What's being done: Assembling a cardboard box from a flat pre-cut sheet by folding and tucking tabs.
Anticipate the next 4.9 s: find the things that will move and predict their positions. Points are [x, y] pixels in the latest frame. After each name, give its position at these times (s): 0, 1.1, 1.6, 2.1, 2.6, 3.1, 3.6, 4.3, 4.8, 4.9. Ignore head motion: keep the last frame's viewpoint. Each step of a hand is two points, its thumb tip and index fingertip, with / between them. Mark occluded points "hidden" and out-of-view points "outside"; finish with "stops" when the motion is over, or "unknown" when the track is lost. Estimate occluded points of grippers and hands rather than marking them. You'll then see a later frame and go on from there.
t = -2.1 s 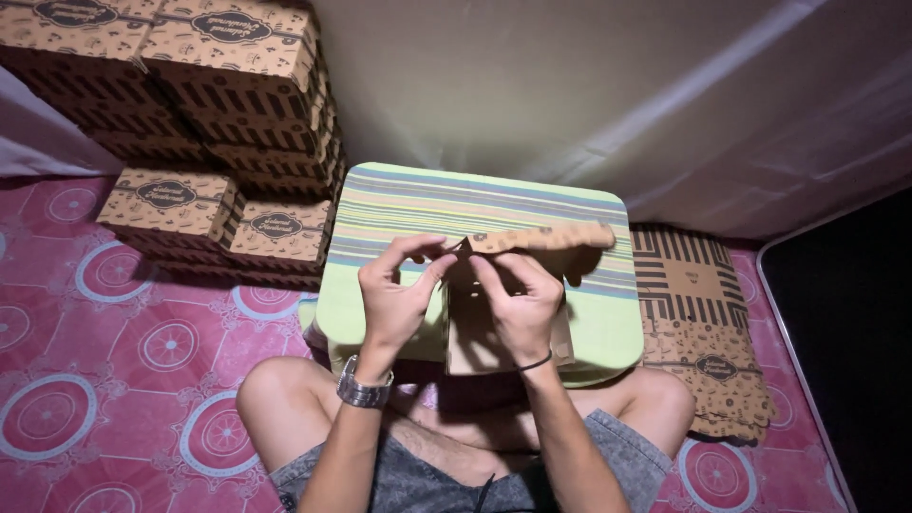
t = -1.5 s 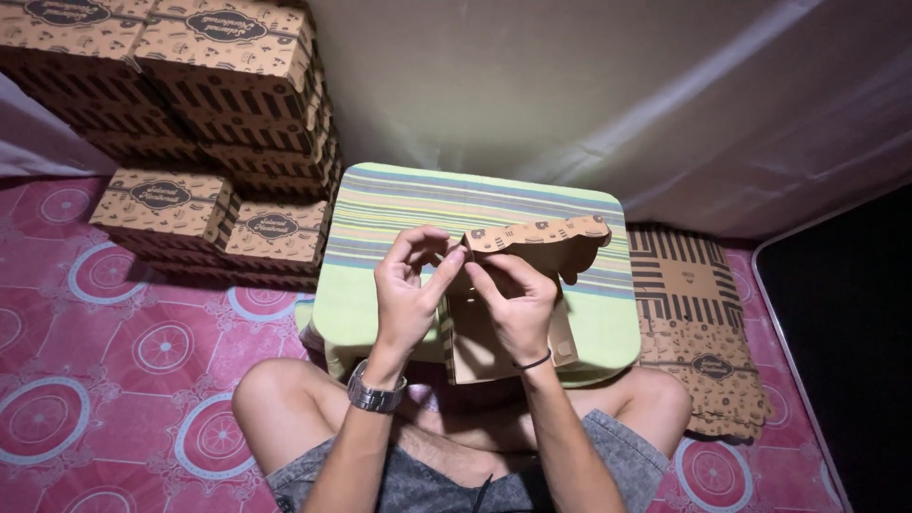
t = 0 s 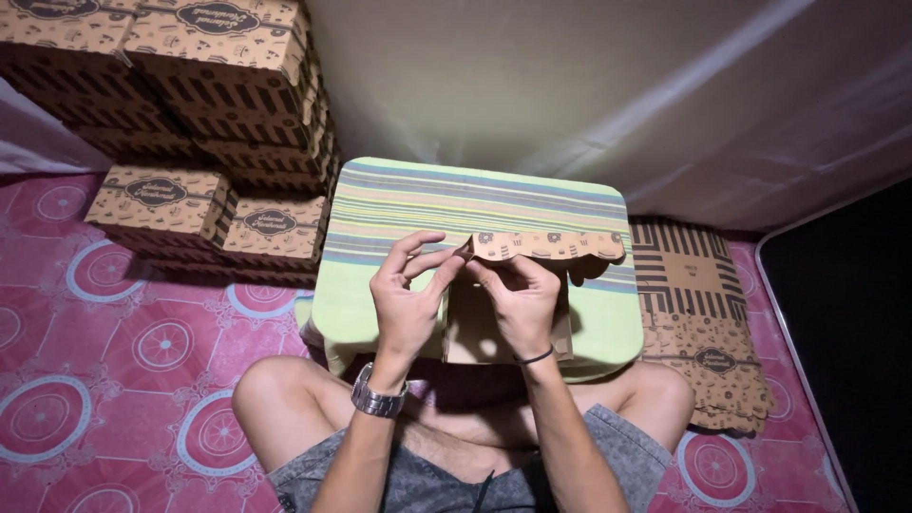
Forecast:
left hand: [462, 258]/[444, 239] [474, 261]/[461, 251] [463, 237]/[466, 226] [453, 225]/[462, 215] [450, 221]/[455, 202] [450, 227]/[448, 205] [441, 237]/[445, 221] [444, 303]/[448, 279] [443, 337]/[453, 300] [445, 334]/[451, 298]
right hand: [470, 264]/[478, 257] [476, 272]/[477, 254] [585, 261]/[606, 262] [599, 254]/[610, 230] [597, 242]/[606, 221] [591, 240]/[599, 221] [592, 252]/[596, 238] [571, 302]/[581, 292] [569, 341]/[572, 313] [562, 342]/[563, 317]

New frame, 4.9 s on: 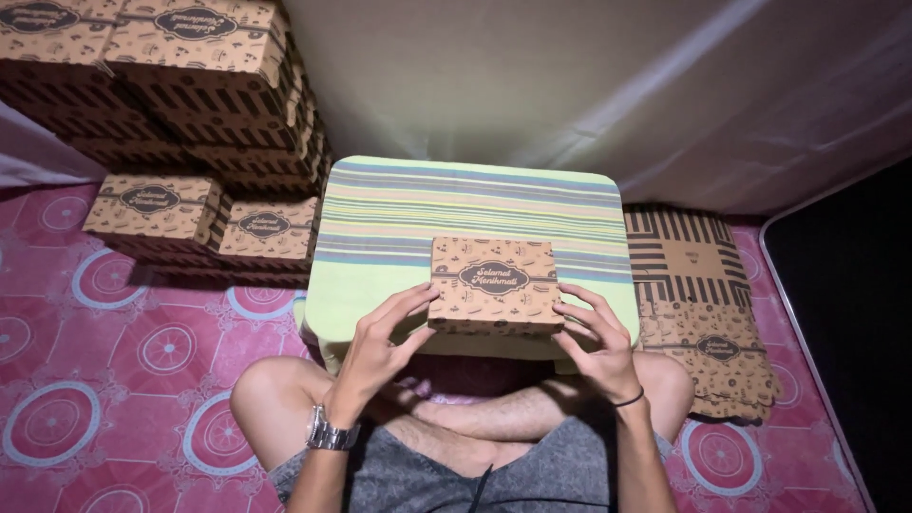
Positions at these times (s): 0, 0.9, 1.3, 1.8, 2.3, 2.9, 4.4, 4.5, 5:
left hand: [434, 326]/[439, 290] [433, 330]/[441, 294] [432, 329]/[433, 296] [435, 331]/[429, 297] [446, 306]/[425, 286] [475, 313]/[472, 292] [437, 313]/[438, 305] [435, 312]/[438, 307] [431, 242]/[416, 228]
right hand: [555, 330]/[554, 304] [552, 334]/[548, 310] [548, 335]/[546, 311] [552, 331]/[546, 312] [551, 327]/[545, 307] [521, 330]/[519, 304] [542, 321]/[552, 306] [542, 318]/[551, 304] [562, 263]/[564, 245]

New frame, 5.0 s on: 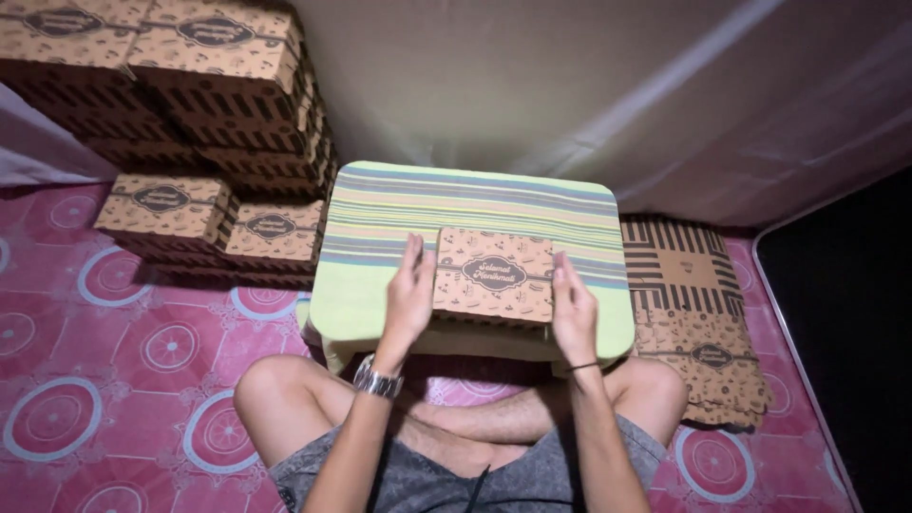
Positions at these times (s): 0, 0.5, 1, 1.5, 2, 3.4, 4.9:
left hand: [433, 247]/[417, 234] [441, 250]/[435, 239] [440, 234]/[441, 236] [432, 231]/[436, 236] [433, 234]/[434, 242] [434, 256]/[438, 262] [434, 237]/[438, 235]
right hand: [560, 269]/[562, 252] [545, 265]/[549, 251] [542, 245]/[546, 243] [542, 244]/[545, 242] [541, 244]/[546, 242] [541, 242]/[544, 241] [545, 248]/[547, 256]

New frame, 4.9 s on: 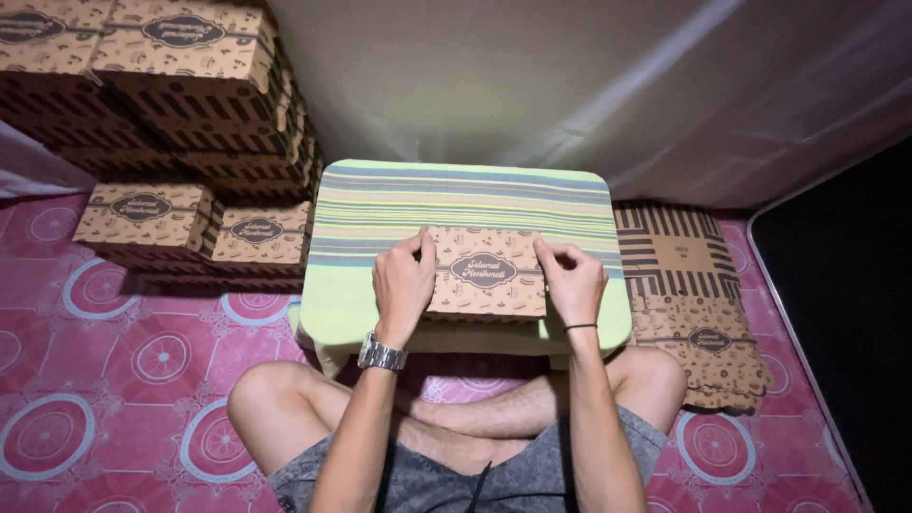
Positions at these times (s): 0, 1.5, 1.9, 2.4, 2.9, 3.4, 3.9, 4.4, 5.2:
printed brown cardboard box: [484, 272] [483, 279] [484, 279] [400, 291] [243, 236] [244, 231] [239, 221] stops
left hand: [425, 238]/[429, 235] [458, 233]/[458, 237] [432, 278]/[405, 264] [385, 331]/[324, 309] [204, 256]/[206, 271] [211, 241]/[214, 270] [246, 236]/[224, 263] [389, 261]/[370, 228] [495, 295]/[489, 259]
right hand: [538, 246]/[541, 253] [517, 233]/[513, 234] [553, 271]/[543, 265] [495, 326]/[490, 293] [496, 315]/[501, 294] [491, 316]/[492, 301] [491, 315]/[491, 302] [492, 315]/[494, 301] [531, 293]/[525, 269]

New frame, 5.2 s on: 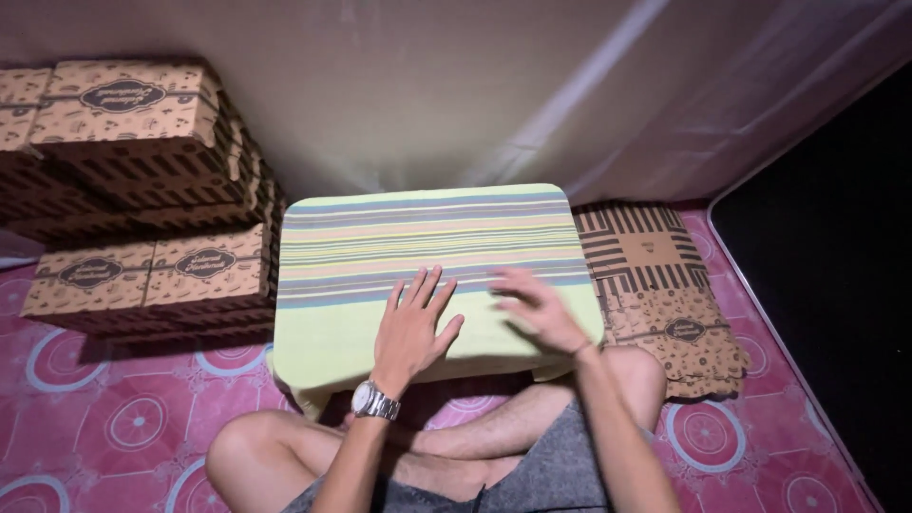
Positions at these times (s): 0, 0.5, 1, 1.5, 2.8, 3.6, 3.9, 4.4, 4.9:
flat pre-cut cardboard sheet: [661, 294] [661, 294] [658, 291] [692, 265] [417, 265] [428, 273] stops
left hand: [462, 316]/[453, 281] [464, 315]/[454, 281] [461, 315]/[453, 282] [461, 316]/[449, 280] [330, 318]/[306, 304] [342, 363]/[347, 343] [341, 349]/[342, 327] [349, 313]/[312, 272] [354, 310]/[334, 301]
right hand: [498, 308]/[489, 286] [604, 318]/[631, 277] [612, 307]/[624, 284] [709, 253]/[718, 253] [505, 303]/[501, 271] [538, 318]/[525, 311] [478, 342]/[470, 317] [474, 296]/[471, 289] [457, 307]/[453, 305]

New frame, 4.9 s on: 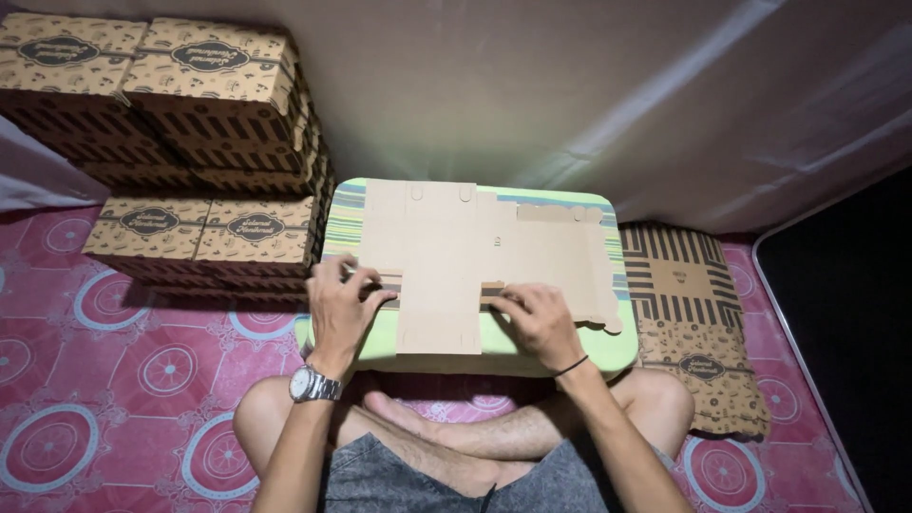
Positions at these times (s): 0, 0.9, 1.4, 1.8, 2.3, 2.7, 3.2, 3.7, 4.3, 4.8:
flat pre-cut cardboard sheet: [483, 265] [483, 263] [487, 266] [481, 263] [450, 310] [435, 282] [455, 272] [451, 261] stops
left hand: [394, 293]/[377, 282] [397, 320]/[395, 301] [389, 322]/[399, 314] [368, 318]/[338, 269] [472, 434]/[469, 436] [494, 383]/[499, 380] [399, 374]/[415, 351] [414, 305]/[412, 289] [459, 354]/[456, 328] [449, 338]/[443, 325]
right hand: [496, 305]/[493, 303] [503, 331]/[476, 310] [504, 328]/[487, 313] [520, 325]/[518, 278] [536, 285]/[534, 287] [560, 394]/[510, 361] [556, 373]/[541, 357] [532, 303]/[541, 280] [477, 352]/[469, 325] [471, 348]/[465, 326]

